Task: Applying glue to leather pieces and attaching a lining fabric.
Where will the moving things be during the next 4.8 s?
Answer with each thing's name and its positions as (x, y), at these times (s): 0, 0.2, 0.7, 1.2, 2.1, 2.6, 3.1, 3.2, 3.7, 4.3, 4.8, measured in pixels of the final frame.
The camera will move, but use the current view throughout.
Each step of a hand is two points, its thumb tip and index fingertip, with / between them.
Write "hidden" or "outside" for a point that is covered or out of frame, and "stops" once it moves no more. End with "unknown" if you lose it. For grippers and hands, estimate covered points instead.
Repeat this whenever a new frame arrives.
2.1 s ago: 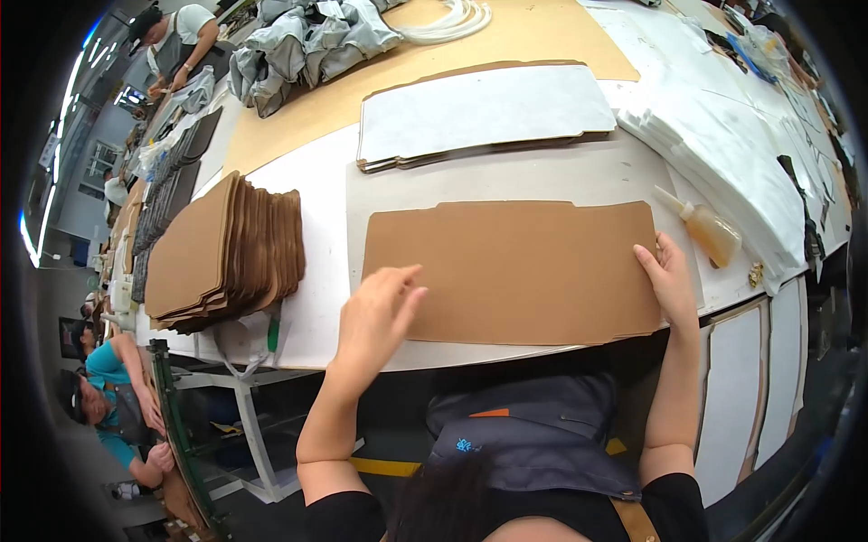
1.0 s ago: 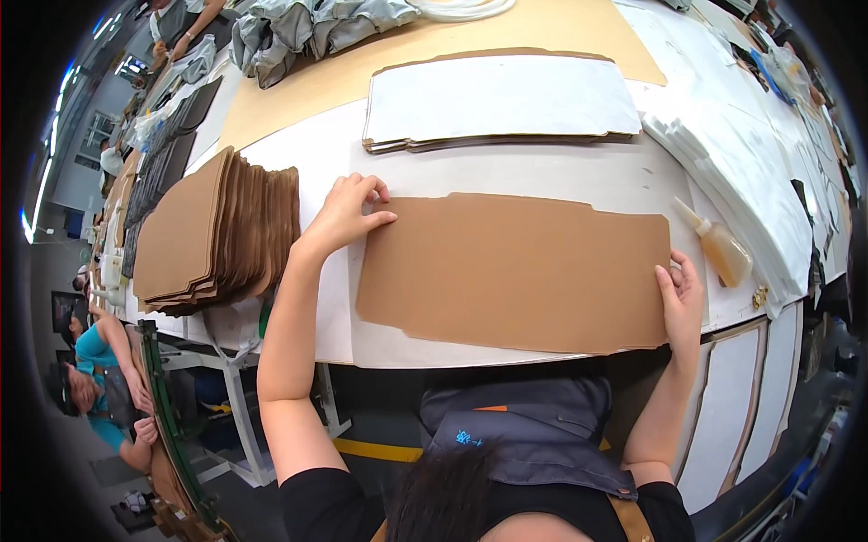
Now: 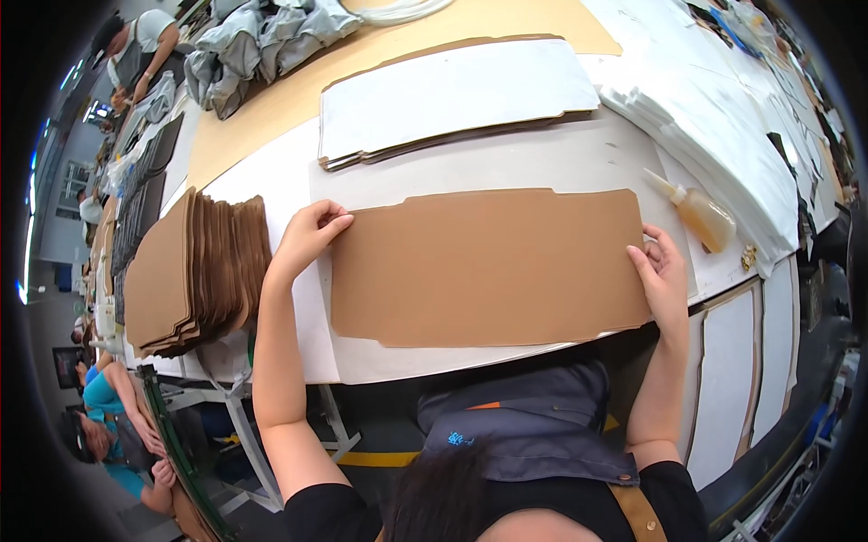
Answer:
left hand: (349, 217)/(344, 221) (349, 220)/(345, 223) (353, 243)/(357, 236) (295, 268)/(299, 257) (319, 274)/(327, 266) (343, 252)/(349, 251) (342, 253)/(347, 255) (342, 254)/(344, 259) (345, 262)/(323, 246) (355, 250)/(343, 212) (372, 233)/(366, 202)
right hand: (635, 244)/(635, 226) (633, 234)/(636, 215) (632, 230)/(644, 202) (634, 236)/(653, 202) (611, 251)/(615, 220) (632, 242)/(633, 215) (634, 245)/(632, 221) (633, 245)/(632, 220) (610, 194)/(612, 178) (609, 197)/(615, 180) (633, 251)/(632, 245)

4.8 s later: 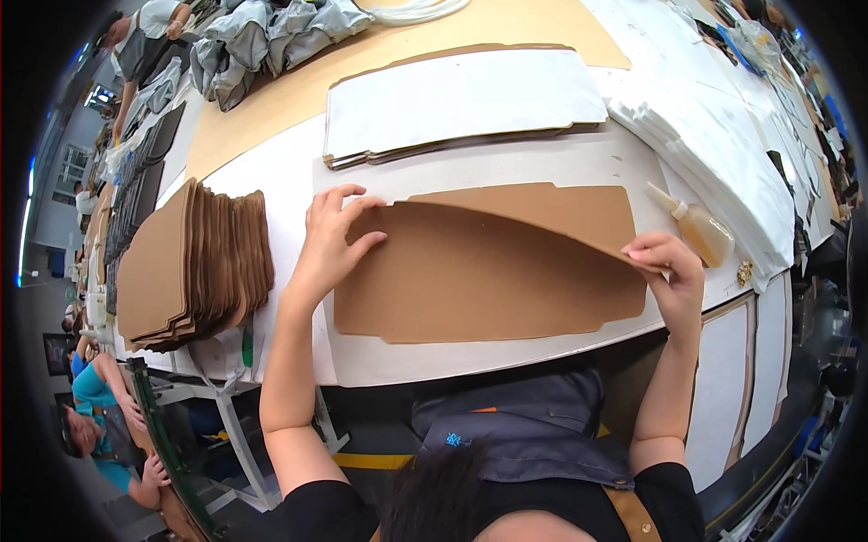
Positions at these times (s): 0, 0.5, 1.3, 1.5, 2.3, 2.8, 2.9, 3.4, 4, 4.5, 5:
left hand: (375, 235)/(370, 203) (335, 235)/(336, 241) (334, 244)/(330, 253) (335, 246)/(329, 257) (336, 242)/(322, 253) (359, 213)/(356, 200) (360, 219)/(357, 207) (356, 234)/(352, 225) (362, 230)/(352, 227) (362, 228)/(354, 229) (341, 216)/(343, 216)
right hand: (635, 263)/(635, 257) (629, 248)/(633, 228) (628, 231)/(628, 213) (627, 233)/(626, 214) (632, 242)/(629, 224) (645, 249)/(642, 232) (642, 249)/(640, 232) (677, 239)/(690, 220) (708, 234)/(726, 227) (699, 237)/(726, 227) (701, 234)/(724, 225)

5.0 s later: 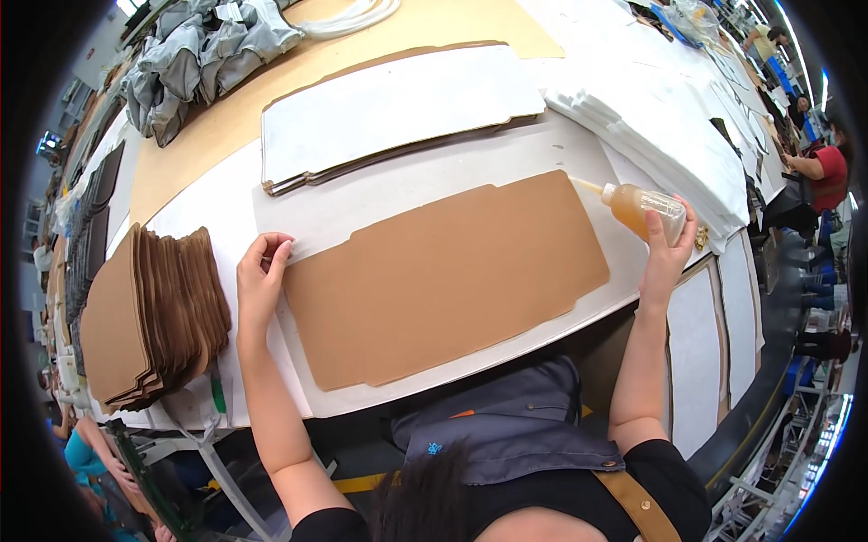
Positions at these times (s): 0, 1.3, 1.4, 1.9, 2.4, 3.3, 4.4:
glue squeeze bottle: (643, 211) (636, 212) (633, 214) (595, 223) (522, 240) (394, 271) (336, 239)
left hand: (287, 243)/(289, 242) (272, 237)/(277, 236) (271, 238)/(276, 237) (271, 238)/(277, 235) (269, 238)/(274, 235) (258, 239)/(262, 235) (241, 239)/(244, 237)
right hand: (652, 209)/(674, 196) (639, 212)/(671, 195) (633, 214)/(668, 196) (589, 231)/(632, 203) (505, 260)/(557, 211) (378, 299)/(397, 238) (324, 260)/(325, 198)

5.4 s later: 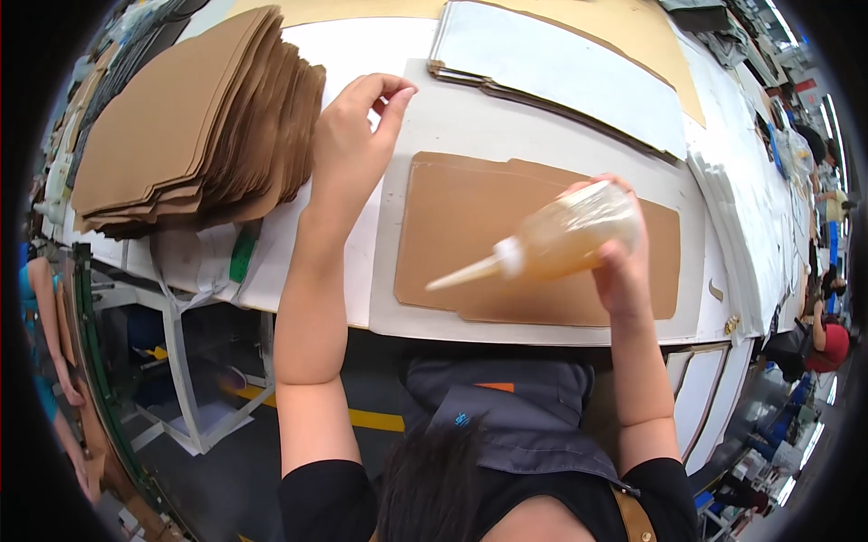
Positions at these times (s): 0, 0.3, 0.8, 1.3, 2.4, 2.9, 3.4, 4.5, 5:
glue squeeze bottle: (563, 237) (726, 213) (742, 229) (740, 236) (725, 345) (701, 367) (687, 376) (611, 381) (558, 372)
left hand: (408, 93)/(405, 90) (404, 95)/(404, 93) (379, 96)/(384, 97) (372, 95)/(376, 95) stops
right hand: (607, 250)/(601, 176) (754, 226)/(730, 193) (753, 231)/(760, 211) (749, 237)/(754, 213) (737, 353)/(736, 333) (704, 380)/(721, 376) (690, 393)/(712, 380) (585, 419)/(659, 381) (532, 418)/(615, 366)

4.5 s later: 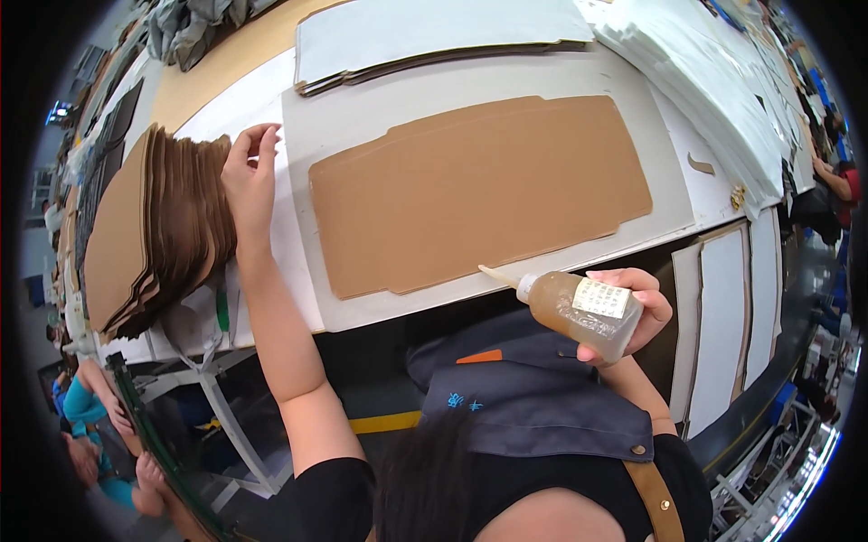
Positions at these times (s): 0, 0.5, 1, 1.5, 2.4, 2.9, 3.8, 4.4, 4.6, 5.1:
glue squeeze bottle: (579, 309) (506, 318) (466, 309) (437, 240) (692, 149) (697, 155) stops
left hand: (271, 131)/(275, 127) (275, 131)/(277, 127) (278, 127)/(279, 122) (272, 124)/(274, 122) (276, 141)/(281, 139) (262, 136)/(269, 135) (709, 61)/(728, 49) (668, 14)/(671, 5) (675, 19)/(673, 8) (667, 12)/(686, 5)
right hand: (563, 361)/(641, 293) (496, 373)/(562, 292) (462, 366)/(517, 280) (487, 239)/(495, 168) (722, 161)/(714, 159) (726, 77)/(728, 72) (722, 79)/(728, 75) (775, 125)/(784, 130) (780, 131)/(789, 140) (784, 134)/(787, 127)

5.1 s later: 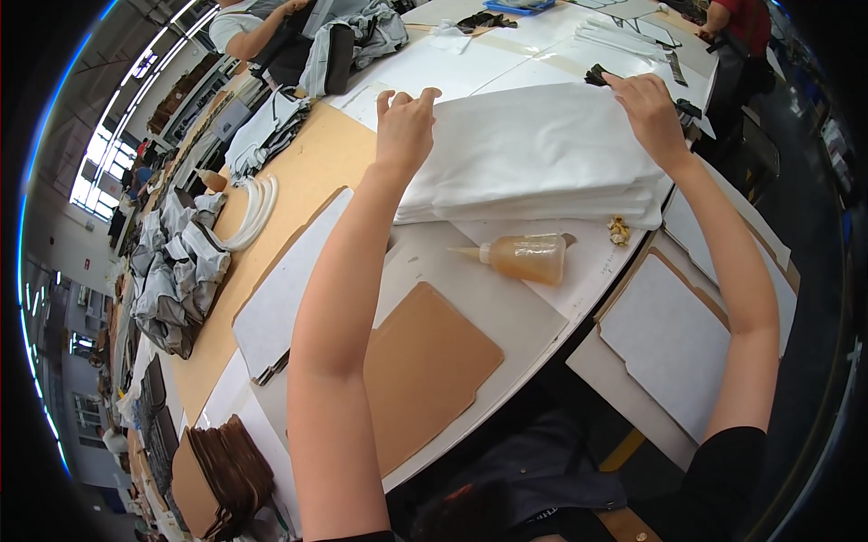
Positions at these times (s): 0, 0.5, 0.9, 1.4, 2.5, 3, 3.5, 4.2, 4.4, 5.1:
white lining fabric sheet: (532, 135) (535, 151) (546, 153) (535, 149) (520, 167) (519, 169) (522, 160) (525, 157) (523, 163) (427, 311)
left hand: (429, 123)/(436, 95) (589, 103)/(577, 100) (531, 79)/(525, 53) (463, 142)/(452, 123) (381, 184)/(395, 171) (378, 201)/(387, 193) (409, 176)/(401, 154) (410, 181)/(399, 169) (407, 183)/(398, 171) (270, 369)/(275, 364)
right hand: (619, 95)/(613, 85) (624, 116)/(623, 111) (642, 192)/(642, 187) (640, 119)/(639, 113) (650, 156)/(649, 151) (667, 161)/(654, 154) (634, 148)/(635, 126) (648, 162)/(648, 145) (655, 193)/(664, 175) (583, 287)/(576, 266)

